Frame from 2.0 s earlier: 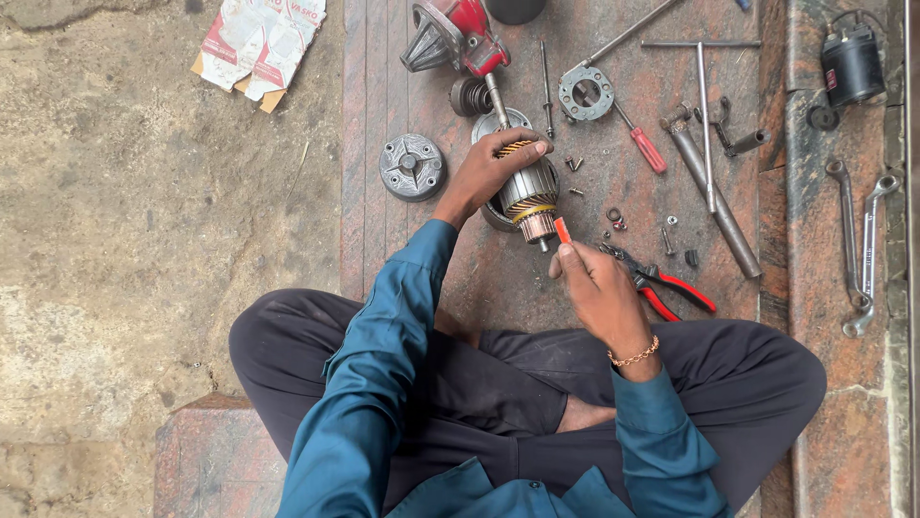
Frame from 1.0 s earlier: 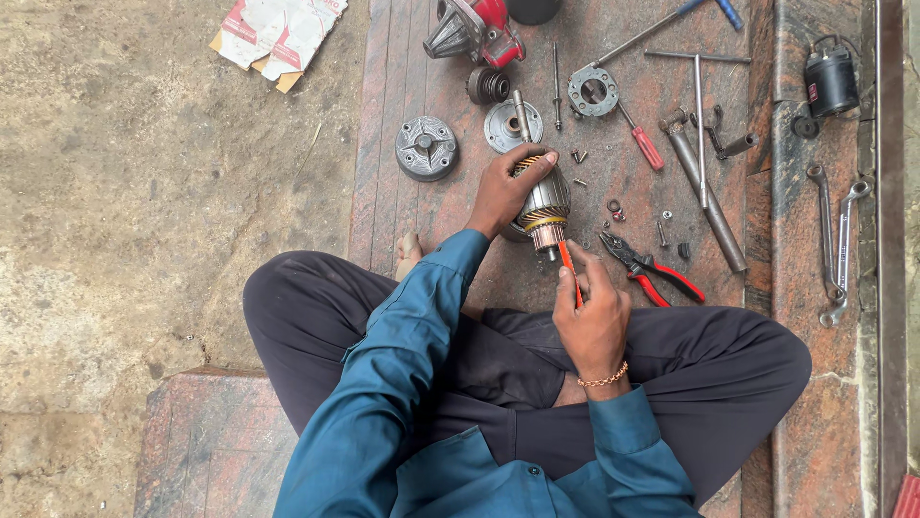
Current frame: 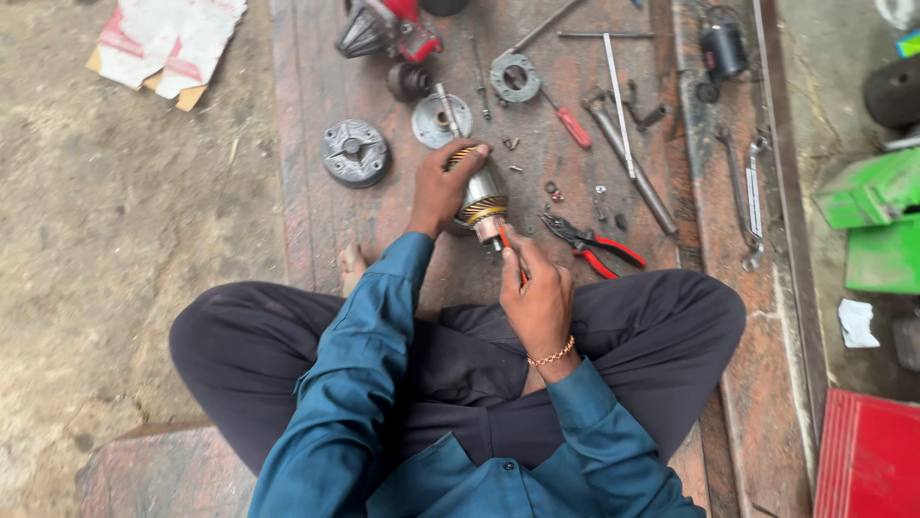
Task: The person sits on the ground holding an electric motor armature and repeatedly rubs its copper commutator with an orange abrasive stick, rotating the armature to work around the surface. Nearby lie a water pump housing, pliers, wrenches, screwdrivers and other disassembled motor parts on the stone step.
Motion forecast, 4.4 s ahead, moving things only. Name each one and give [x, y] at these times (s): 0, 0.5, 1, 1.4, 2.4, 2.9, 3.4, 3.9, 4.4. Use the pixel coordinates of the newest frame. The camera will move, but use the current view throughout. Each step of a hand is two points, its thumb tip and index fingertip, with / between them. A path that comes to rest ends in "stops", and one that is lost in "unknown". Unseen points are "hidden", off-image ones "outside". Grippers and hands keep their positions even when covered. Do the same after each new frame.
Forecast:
motor armature with copper commutator: [477, 187] [475, 190] [477, 188] [479, 188] [477, 180] [474, 166] [469, 172] [468, 175] [473, 167]
orange abrasive stick: [509, 245] [497, 242] [504, 235] [503, 233] [505, 227] [505, 211] [521, 206] [527, 205] [504, 216]
left hand: [480, 153]/[483, 150] [474, 153]/[481, 153] [477, 149]/[481, 148] [477, 151]/[480, 150] [476, 137]/[476, 137] [468, 129]/[472, 129] [485, 136]/[478, 136] [474, 139]/[475, 137] [479, 132]/[480, 127]
right hand: [507, 253]/[507, 228] [503, 248]/[502, 219] [507, 247]/[504, 221] [509, 245]/[506, 220] [506, 237]/[506, 211] [508, 218]/[507, 196] [530, 215]/[521, 197] [533, 217]/[529, 193] [507, 229]/[524, 239]

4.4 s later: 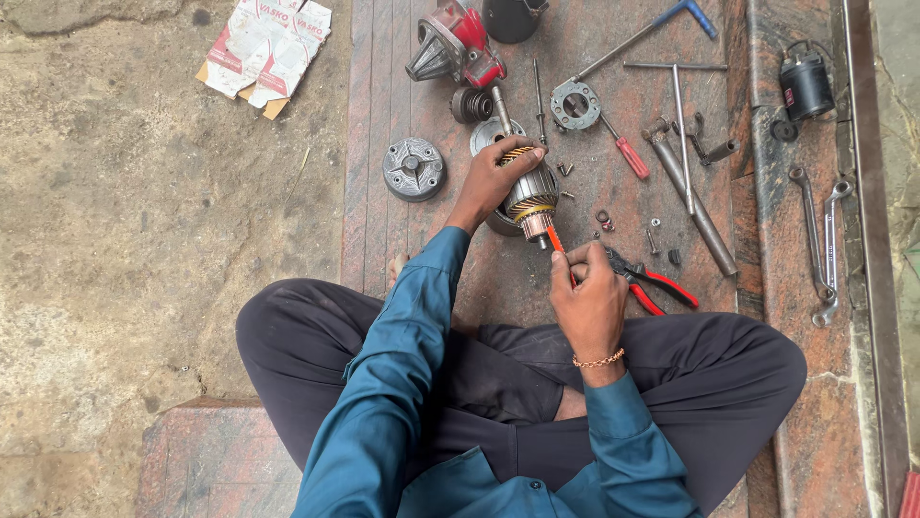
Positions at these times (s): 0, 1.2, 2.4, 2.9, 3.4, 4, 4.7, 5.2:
orange abrasive stick: [555, 240] [553, 230] [557, 234] [555, 237] [558, 230] [588, 221] [557, 238] [557, 226]
right hand: [557, 254]/[573, 264] [554, 244]/[565, 258] [558, 247]/[568, 260] [554, 247]/[565, 261] [564, 242]/[558, 250] [593, 236]/[581, 245] [561, 249]/[574, 268] [560, 239]/[574, 257]

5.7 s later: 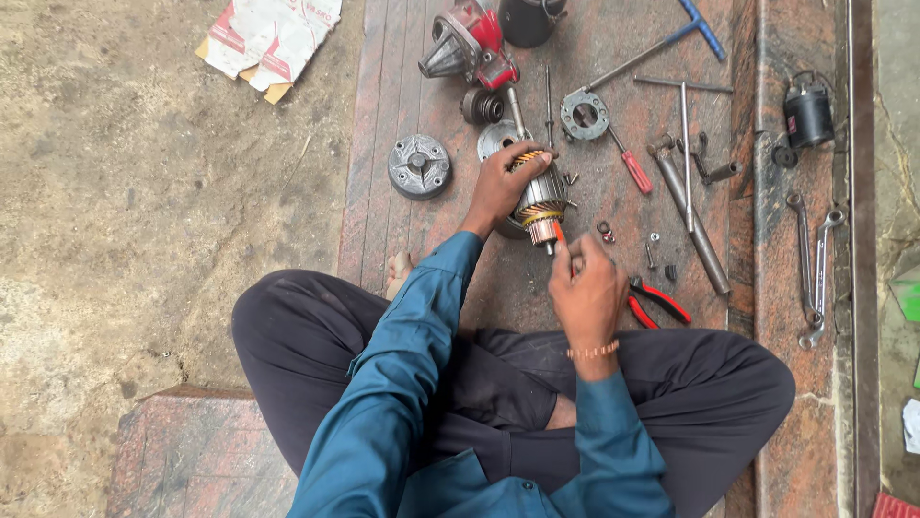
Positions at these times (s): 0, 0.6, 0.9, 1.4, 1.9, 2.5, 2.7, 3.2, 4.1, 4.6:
orange abrasive stick: [559, 233] [562, 230] [561, 229] [563, 238] [561, 243] [569, 230] [580, 237] [576, 236] [565, 250] [562, 244]
right hand: [562, 247]/[574, 258] [565, 245]/[577, 260] [562, 244]/[576, 260] [564, 250]/[577, 268] [559, 251]/[571, 267] [570, 245]/[584, 265] [585, 250]/[590, 269] [579, 250]/[564, 260] [569, 267]/[574, 251] [565, 265]/[570, 235]

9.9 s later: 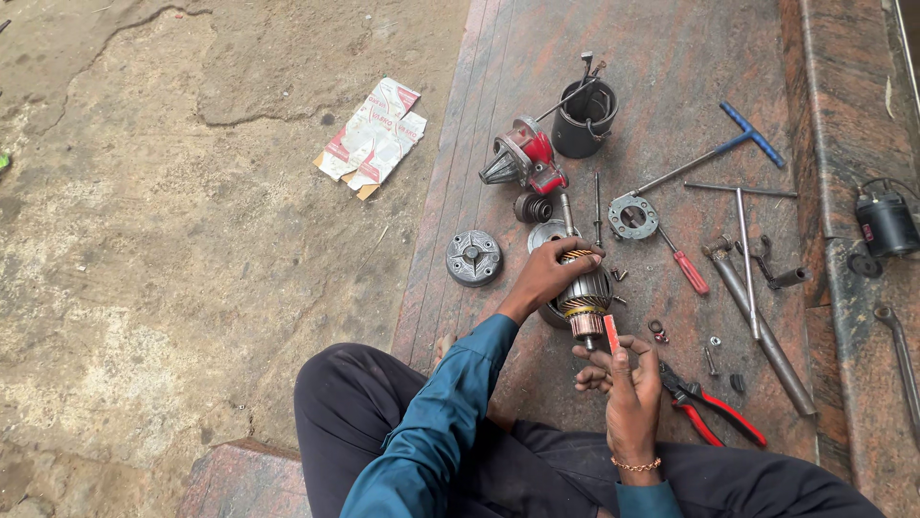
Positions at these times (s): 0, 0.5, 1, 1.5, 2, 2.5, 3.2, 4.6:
motor armature with copper commutator: [582, 289] [587, 287] [592, 285] [597, 283] [603, 281] [602, 281] [603, 280] [595, 284]
left hand: [594, 261]/[599, 254] [604, 260]/[602, 252] [607, 259]/[608, 253] [611, 256]/[608, 252] [616, 254]/[613, 248] [616, 253]/[613, 247] [614, 253]/[613, 247] [603, 255]/[612, 250]
right hand: [621, 348]/[616, 342] [618, 354]/[622, 348] [616, 360]/[623, 337] [610, 350]/[616, 329] [620, 342]/[623, 323] [619, 349]/[623, 323] [627, 359]/[635, 335] [615, 360]/[623, 338]

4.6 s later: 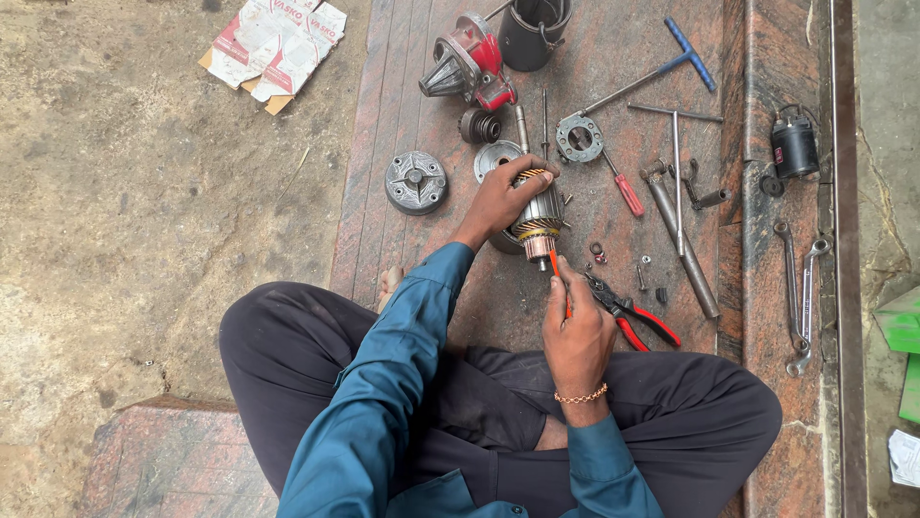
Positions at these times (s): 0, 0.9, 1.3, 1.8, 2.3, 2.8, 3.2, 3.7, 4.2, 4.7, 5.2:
left hand: [545, 179]/[552, 174] [547, 176]/[552, 171] [548, 172]/[550, 167] [546, 173]/[549, 170] [538, 172]/[545, 169] [526, 179]/[525, 157] [543, 189]/[537, 176] [534, 190]/[535, 175] [541, 188]/[538, 168] [548, 187]/[544, 173] [549, 183]/[545, 169]
right hand: [557, 282]/[564, 261] [559, 267]/[564, 245] [562, 270]/[567, 248] [555, 267]/[560, 243] [548, 272]/[552, 254] [564, 263]/[560, 244] [563, 272]/[559, 258] [566, 275]/[564, 263] [552, 281]/[556, 266] [555, 277]/[560, 266] [558, 272]/[565, 257]

